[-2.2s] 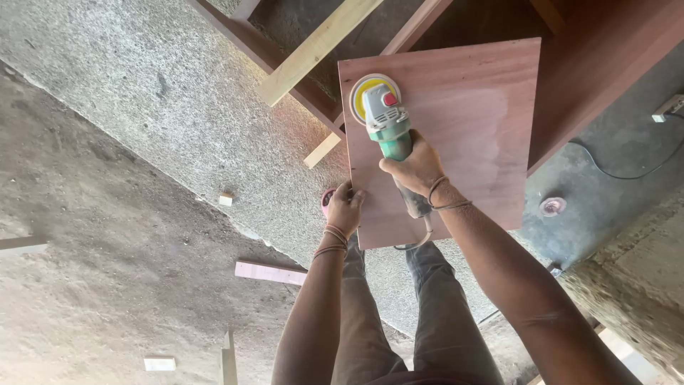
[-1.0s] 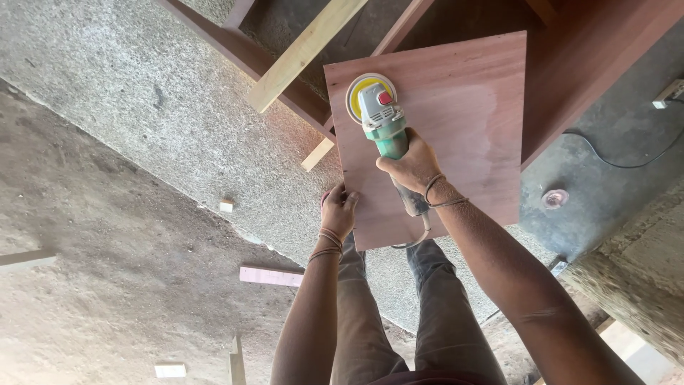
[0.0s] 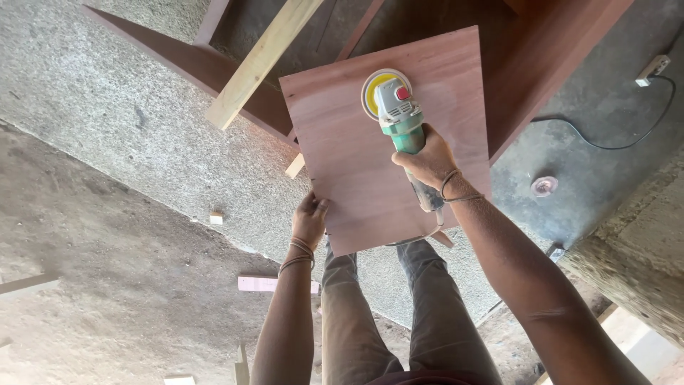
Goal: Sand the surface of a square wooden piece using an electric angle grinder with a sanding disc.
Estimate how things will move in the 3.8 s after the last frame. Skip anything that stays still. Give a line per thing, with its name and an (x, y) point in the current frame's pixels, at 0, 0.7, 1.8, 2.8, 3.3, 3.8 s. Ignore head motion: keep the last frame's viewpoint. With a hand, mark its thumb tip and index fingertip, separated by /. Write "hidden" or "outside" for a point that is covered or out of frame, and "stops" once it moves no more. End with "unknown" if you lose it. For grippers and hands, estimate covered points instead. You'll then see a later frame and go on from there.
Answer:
green angle grinder with sanding disc: (405, 129) (466, 125) (336, 133) (325, 133) (341, 130) (371, 124)
left hand: (326, 200)/(322, 186) (329, 203)/(326, 189) (345, 196)/(323, 191) (344, 199)/(322, 193) stops
right hand: (397, 157)/(406, 136) (453, 149)/(461, 133) (333, 161)/(343, 135) (322, 161)/(332, 135) (336, 157)/(346, 134) (363, 150)/(372, 129)

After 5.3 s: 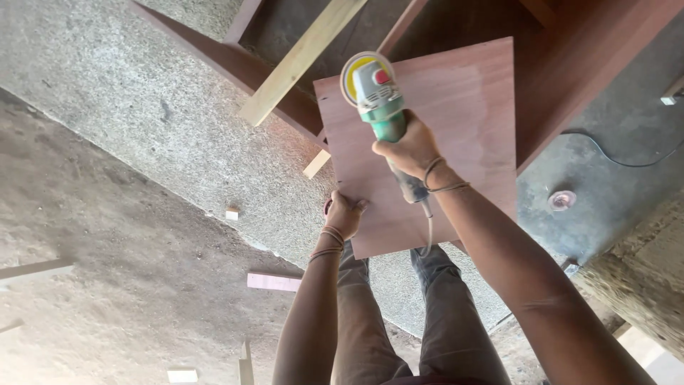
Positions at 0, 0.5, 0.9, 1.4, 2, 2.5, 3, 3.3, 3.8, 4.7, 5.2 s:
green angle grinder with sanding disc: (386, 119) (356, 119) (374, 113) (353, 115) (376, 112) (410, 105) (458, 101) (485, 99) (499, 98) (361, 134) (402, 126)
square reddish wooden panel: (423, 150) (424, 147) (423, 150) (426, 147) (421, 150) (414, 150) stops
right hand: (377, 147)/(385, 124) (349, 145)/(359, 121) (366, 140)/(377, 118) (347, 142)/(357, 118) (369, 140)/(380, 117) (401, 131)/(411, 113) (444, 122)/(454, 107) (468, 118)/(478, 105) (479, 118)/(491, 103) (359, 159)/(369, 133) (396, 150)/(405, 126)

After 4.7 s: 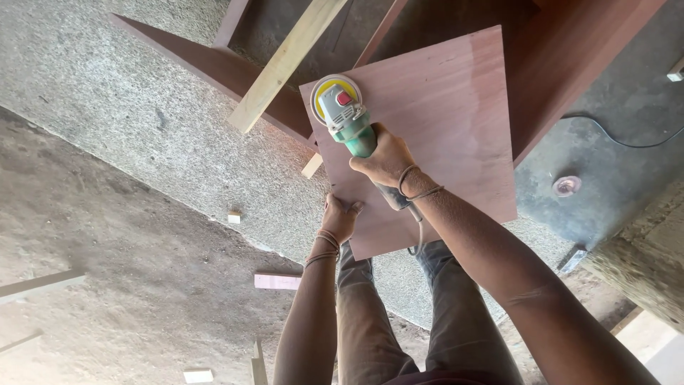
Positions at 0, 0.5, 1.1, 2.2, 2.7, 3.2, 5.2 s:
green angle grinder with sanding disc: (357, 136) (398, 126) (464, 117) (539, 218) (558, 266) (568, 265) (601, 317)
square reddish wooden panel: (415, 145) (410, 146) (401, 150) (417, 202) (451, 235) (466, 230) (448, 268)
left hand: (362, 204)/(340, 196) (356, 204)/(336, 196) (355, 207)/(334, 198) (455, 286)/(445, 272) (464, 325)/(439, 302) (455, 315)/(436, 296) unknown
right hand: (355, 162)/(365, 135) (393, 151)/(401, 127) (452, 139)/(460, 122) (521, 218)/(524, 204) (536, 269)/(543, 256) (553, 268)/(557, 251) (590, 319)/(590, 301)

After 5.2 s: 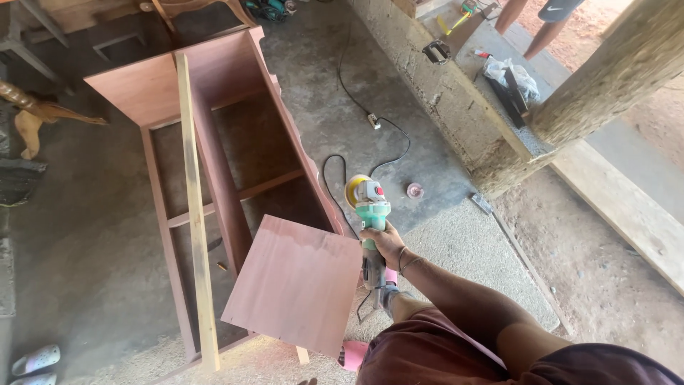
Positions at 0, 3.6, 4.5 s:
green angle grinder with sanding disc: (372, 225) (399, 221) (387, 222)
right hand: (362, 233)/(366, 224) (391, 223)/(389, 227) (377, 224)/(378, 225)

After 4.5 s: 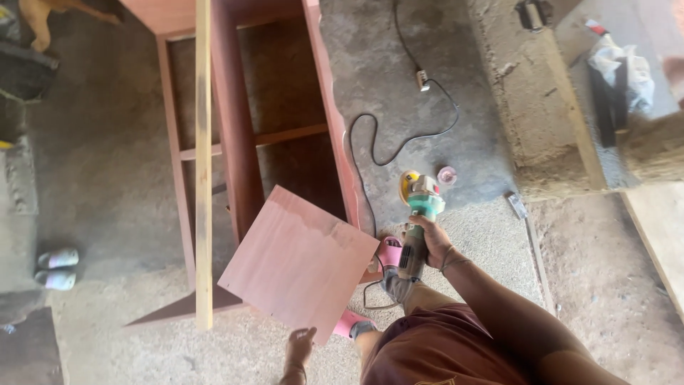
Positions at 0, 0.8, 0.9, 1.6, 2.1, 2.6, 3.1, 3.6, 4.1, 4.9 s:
green angle grinder with sanding disc: (420, 218) (441, 217) (443, 216) (464, 225) (457, 222) (458, 220) (461, 226) (457, 217) (450, 222) (457, 232)
square reddish wooden panel: (299, 263) (290, 258) (288, 255) (282, 241) (282, 230) (286, 223) (287, 233) (276, 280) (264, 292) (296, 266)
left hand: (315, 325)/(308, 327) (310, 244)/(299, 239) (309, 236)/(296, 227) (306, 227)/(303, 201) (310, 226)/(302, 205) (313, 224)/(301, 206) (316, 232)/(299, 213) (242, 245)/(229, 257) (219, 351)/(233, 353) (253, 308)/(276, 324)
right hand: (410, 220)/(409, 220) (432, 217)/(429, 221) (435, 217)/(432, 220) (457, 222)/(451, 230) (450, 220)/(445, 229) (450, 221)/(446, 230) (453, 224)/(447, 233) (447, 217)/(446, 221) (441, 222)/(438, 226) (448, 238)/(449, 236)

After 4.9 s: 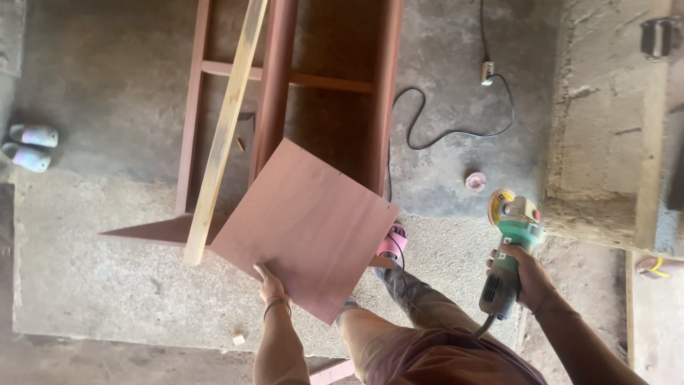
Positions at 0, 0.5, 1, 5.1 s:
square reddish wooden panel: (306, 229) (301, 225) (309, 222) (339, 236)
left hand: (252, 263)/(270, 284) (253, 260)/(276, 274) (247, 262)/(268, 277) outside

